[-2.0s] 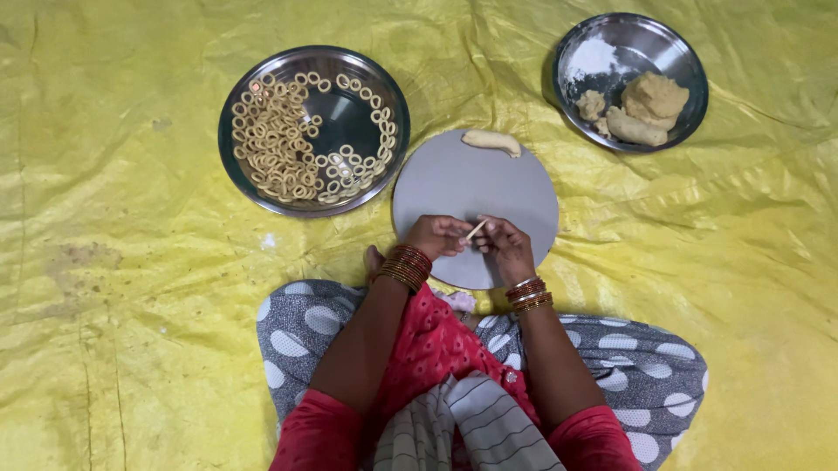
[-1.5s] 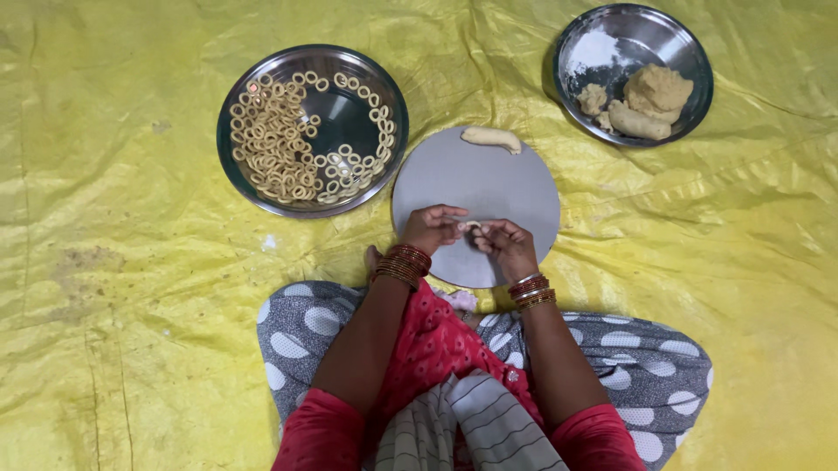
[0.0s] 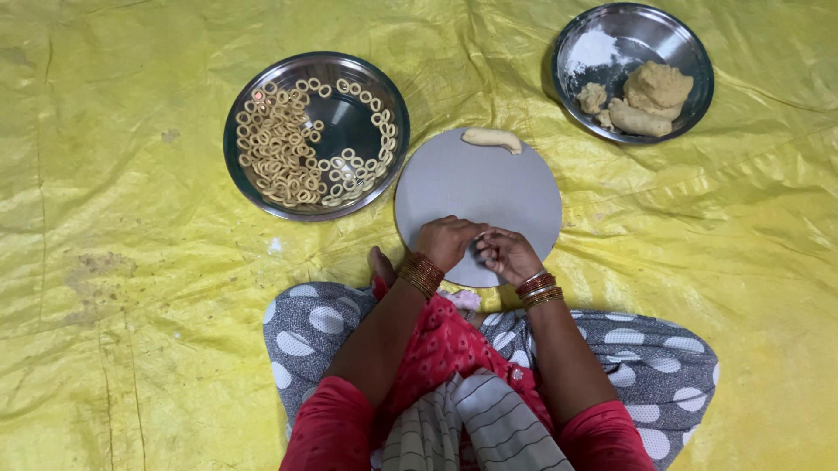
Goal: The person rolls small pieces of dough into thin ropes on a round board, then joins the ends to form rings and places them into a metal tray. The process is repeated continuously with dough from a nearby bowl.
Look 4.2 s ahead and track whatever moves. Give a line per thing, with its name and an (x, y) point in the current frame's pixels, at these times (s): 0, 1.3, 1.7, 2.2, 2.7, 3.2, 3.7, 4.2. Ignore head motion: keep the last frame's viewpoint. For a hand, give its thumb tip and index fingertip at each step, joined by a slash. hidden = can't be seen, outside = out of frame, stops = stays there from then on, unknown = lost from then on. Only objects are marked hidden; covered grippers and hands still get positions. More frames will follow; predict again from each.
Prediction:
small dough ring: (481, 235) (475, 230) (478, 232) (481, 232) (418, 180) hidden hidden hidden
dough rope: (492, 137) (492, 137) (492, 137) (492, 137) (492, 137) (492, 137) (502, 135) (477, 199)
left hand: (468, 233)/(485, 226) (470, 227)/(471, 212) (471, 228)/(473, 212) (460, 220)/(463, 208) (276, 169)/(261, 166) (276, 164)/(263, 162) (295, 161)/(284, 160) (369, 170)/(361, 148)
right hand: (490, 238)/(486, 236) (485, 232)/(477, 226) (484, 230)/(478, 227) (492, 232)/(486, 230) (430, 180)/(425, 179) (400, 157)/(394, 147) (483, 125)/(498, 101) (471, 228)/(493, 205)

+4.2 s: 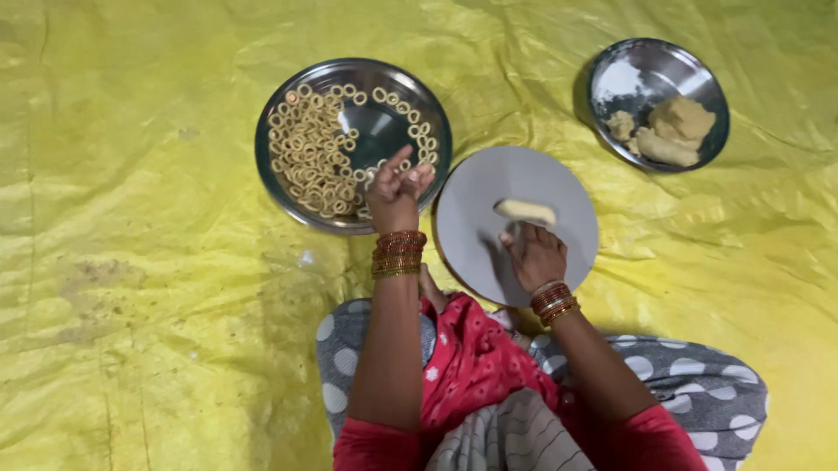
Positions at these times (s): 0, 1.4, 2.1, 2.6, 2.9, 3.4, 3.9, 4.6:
dough rope: (526, 211) hidden hidden (533, 262) (524, 262) (533, 243) (539, 193) (529, 181)
left hand: (417, 175)/(410, 152) (466, 188)/(496, 174) (486, 197)/(528, 196) (476, 181)/(484, 175) (476, 177)/(484, 169) (458, 178)/(466, 173) (463, 179)/(467, 175) (459, 174)/(464, 168)
right hand: (503, 237)/(522, 215) (471, 184)/(500, 160) (528, 147)/(555, 144) (488, 259)/(484, 232) (510, 270)/(522, 236) (494, 250)/(541, 222) (536, 149)/(581, 132) (520, 123)/(569, 108)

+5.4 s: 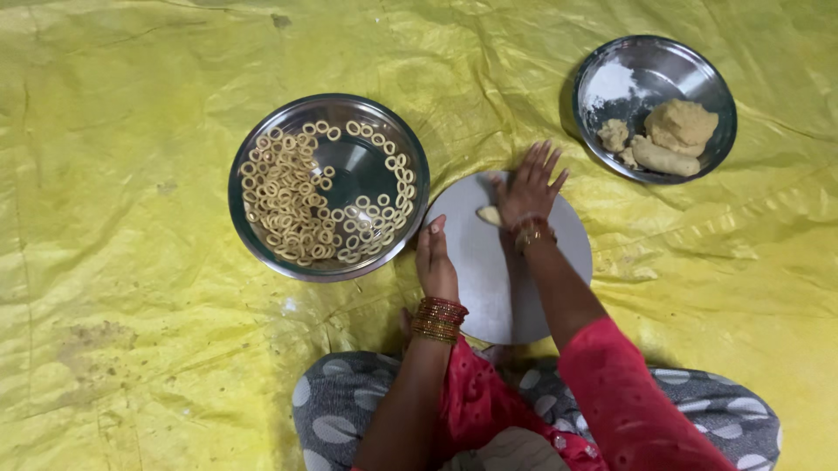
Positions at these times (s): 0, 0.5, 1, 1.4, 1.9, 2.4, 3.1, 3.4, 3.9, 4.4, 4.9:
dough rope: (511, 221) (502, 281) (511, 250) (508, 242) (502, 286) (523, 239) (503, 273) (518, 236) (504, 280) (512, 276) (508, 265)
left hand: (432, 226)/(441, 216) (428, 223)/(435, 212) (422, 226)/(432, 214) (418, 221)/(428, 211) (394, 225)/(403, 209) (402, 222)/(413, 207) (398, 224)/(413, 208) (405, 219)/(419, 203) (417, 217)/(426, 209) (504, 289)/(506, 272) (493, 264)/(496, 250)
right hand: (493, 175)/(538, 144) (461, 302)/(501, 258) (496, 223)/(539, 191) (507, 208)/(553, 184) (489, 275)/(533, 244) (469, 175)/(513, 145) (439, 256)/(459, 217) (458, 177)/(498, 142) (473, 277)/(477, 247) (513, 298)/(514, 277) (513, 293)/(515, 274)

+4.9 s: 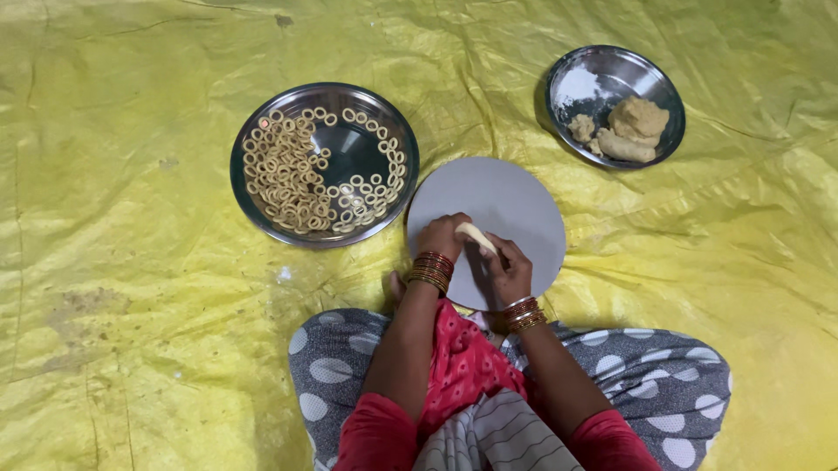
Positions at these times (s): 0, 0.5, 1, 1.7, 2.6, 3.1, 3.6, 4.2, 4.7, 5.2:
dough rope: (479, 237) (514, 262) (510, 257) (525, 230) (495, 250) (492, 262) (508, 260) (507, 277) stops
thick curved dough piece: hidden (452, 217) (471, 172) (478, 174) stops
tiny dough bit: hidden hidden hidden hidden hidden hidden (467, 218) (475, 211) (496, 170) (510, 168)
left hand: (467, 232)/(470, 220) (452, 211)/(445, 200) (456, 204)/(438, 191) (433, 197)/(413, 183) (435, 201)/(422, 190) (493, 267)/(502, 246) (465, 226)/(474, 219) (466, 225)/(451, 192) (427, 212)/(417, 180) (430, 208)/(423, 180)
right hand: (486, 250)/(487, 235) (468, 247)/(479, 217) (498, 204)/(478, 170) (510, 186)/(559, 174) (472, 240)/(519, 225) (494, 268)/(497, 254) (503, 258)/(510, 247) (490, 218)/(485, 205) (511, 182)/(506, 164) (516, 202)/(528, 180)

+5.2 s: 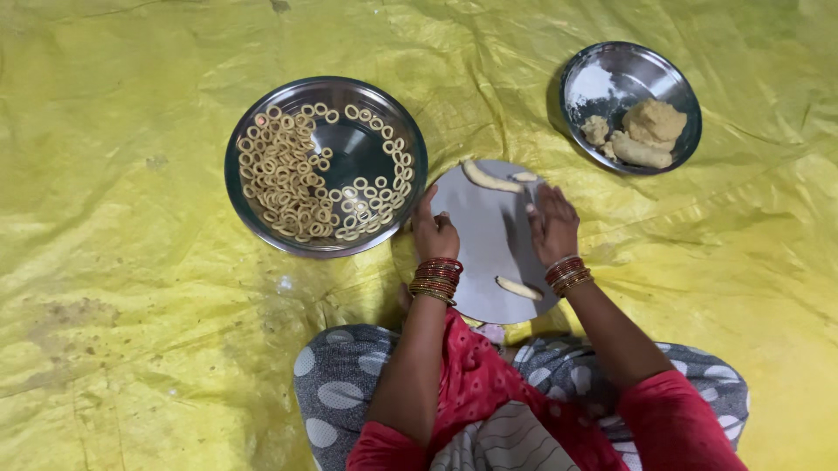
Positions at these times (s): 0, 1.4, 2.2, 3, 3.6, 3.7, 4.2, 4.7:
dough rope: (519, 288) (532, 232) (543, 230) (526, 241) (525, 235) (511, 255) (507, 272) (496, 285)
left hand: (439, 215)/(432, 185) (435, 203)/(411, 186) (430, 195)/(409, 185) (430, 195)/(407, 187) (435, 195)/(412, 187) (435, 195)/(412, 186) (338, 190)/(349, 172) (411, 193)/(408, 187)
right hand: (528, 209)/(540, 185) (521, 189)/(568, 176) (542, 192)/(594, 182) (513, 227)/(554, 205) (522, 211)/(567, 195) (485, 251)/(529, 226) (449, 231)/(486, 198) (430, 268)/(461, 228)

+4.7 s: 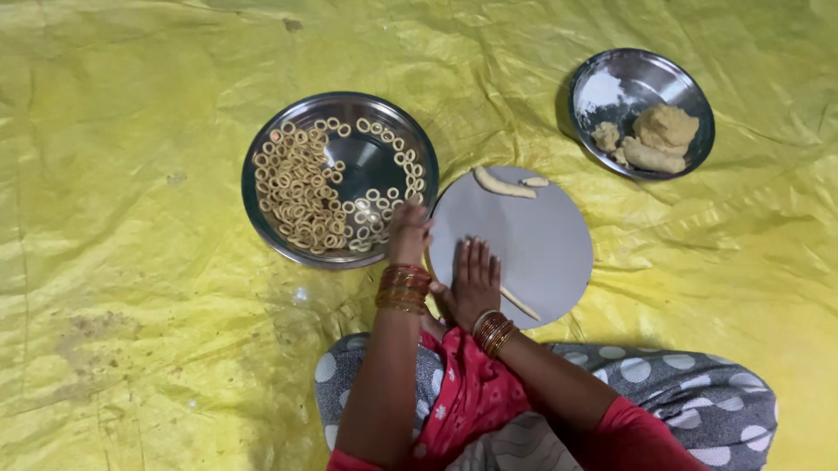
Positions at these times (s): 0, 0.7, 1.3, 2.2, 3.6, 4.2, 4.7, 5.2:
dough rope: (504, 292) (505, 271) (499, 286) (507, 252) (523, 245) (507, 261) (533, 226) (507, 249)
right hand: (438, 277)/(469, 237) (442, 236)/(475, 201) (439, 257)/(479, 221) (494, 210)/(538, 184) (519, 239)/(560, 209) (491, 269)/(529, 235) (560, 201)/(602, 185) (495, 290)/(528, 257)

